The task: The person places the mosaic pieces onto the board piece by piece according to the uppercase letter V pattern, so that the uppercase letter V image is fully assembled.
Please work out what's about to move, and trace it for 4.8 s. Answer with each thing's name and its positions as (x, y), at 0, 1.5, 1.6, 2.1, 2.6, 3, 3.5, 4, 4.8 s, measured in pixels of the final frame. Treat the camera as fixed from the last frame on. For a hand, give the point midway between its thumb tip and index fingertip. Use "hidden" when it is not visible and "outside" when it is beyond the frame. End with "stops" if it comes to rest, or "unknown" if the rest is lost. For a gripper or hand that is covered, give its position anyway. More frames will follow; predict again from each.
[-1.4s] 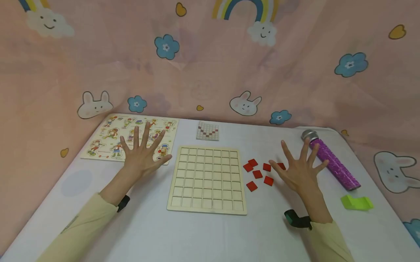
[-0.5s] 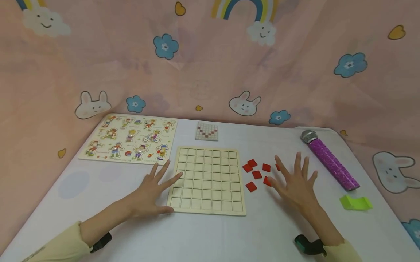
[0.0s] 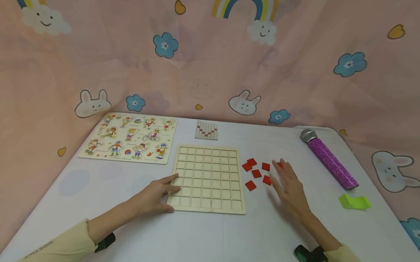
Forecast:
red square mosaic tile: (267, 180) (267, 180) (267, 181) (268, 180) (269, 179) (270, 178) (270, 178) (260, 181) (230, 189)
right hand: (276, 168) (274, 179) (274, 179) (276, 178) (278, 176) (278, 175) (279, 177) (269, 180) (238, 186)

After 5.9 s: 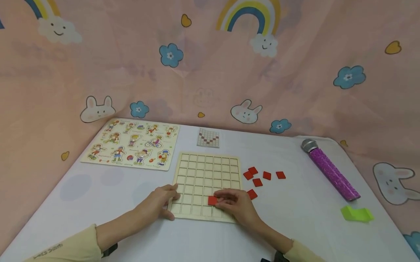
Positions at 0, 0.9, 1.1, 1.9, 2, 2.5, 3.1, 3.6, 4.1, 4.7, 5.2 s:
right hand: (221, 199) (220, 198) (220, 198) (218, 199) (218, 199) (232, 194) (259, 191) (289, 182) (291, 175) stops

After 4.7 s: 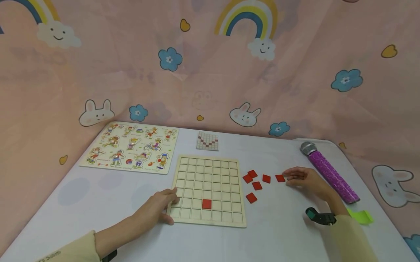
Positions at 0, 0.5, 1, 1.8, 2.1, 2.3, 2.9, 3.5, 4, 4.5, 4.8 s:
red square mosaic tile: (280, 178) (280, 178) (280, 178) (282, 177) (281, 179) (278, 180) (269, 182) (258, 185) (245, 187) (231, 189) (224, 191)
right hand: (290, 177) (289, 176) (288, 177) (291, 176) (289, 177) (287, 178) (277, 180) (267, 182) (254, 185) (241, 186) (232, 188)

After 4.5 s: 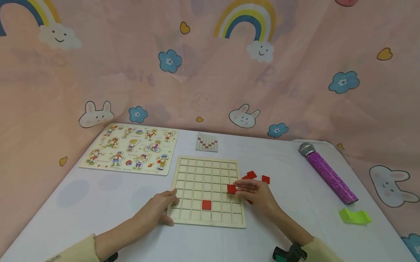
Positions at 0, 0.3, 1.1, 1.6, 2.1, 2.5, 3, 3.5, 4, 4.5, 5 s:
red square mosaic tile: (231, 189) (224, 192) (210, 193) (205, 193) (202, 194) (201, 193) (200, 193) stops
right hand: (241, 187) (232, 189) (219, 190) (214, 191) (210, 191) (210, 191) (209, 191) stops

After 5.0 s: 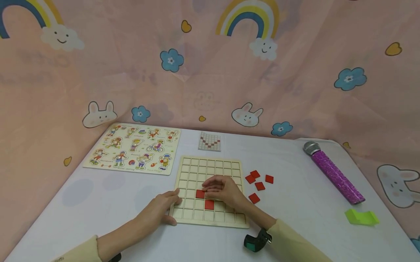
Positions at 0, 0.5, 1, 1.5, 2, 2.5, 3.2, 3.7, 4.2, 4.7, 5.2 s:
red square mosaic tile: (254, 199) (254, 199) (254, 199) (254, 199) (253, 199) (254, 199) (252, 196) (249, 197) (238, 193) (224, 188) (214, 186)
right hand: (210, 189) (225, 187) (251, 190) (265, 196) (263, 198) (262, 199) (262, 196) (259, 196) (248, 192) (234, 187) (224, 184)

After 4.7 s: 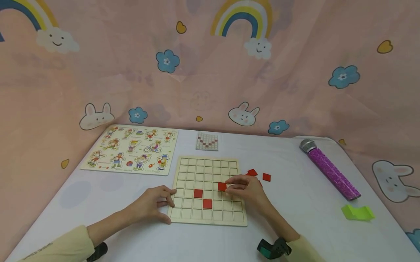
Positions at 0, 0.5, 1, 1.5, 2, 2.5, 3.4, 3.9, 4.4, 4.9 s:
red square mosaic tile: (222, 187) (212, 185) (202, 185) (196, 184) (192, 184) stops
right hand: (232, 186) (222, 183) (212, 183) (206, 182) (202, 182) (201, 182) (201, 181) (213, 184) (247, 184) (278, 176)

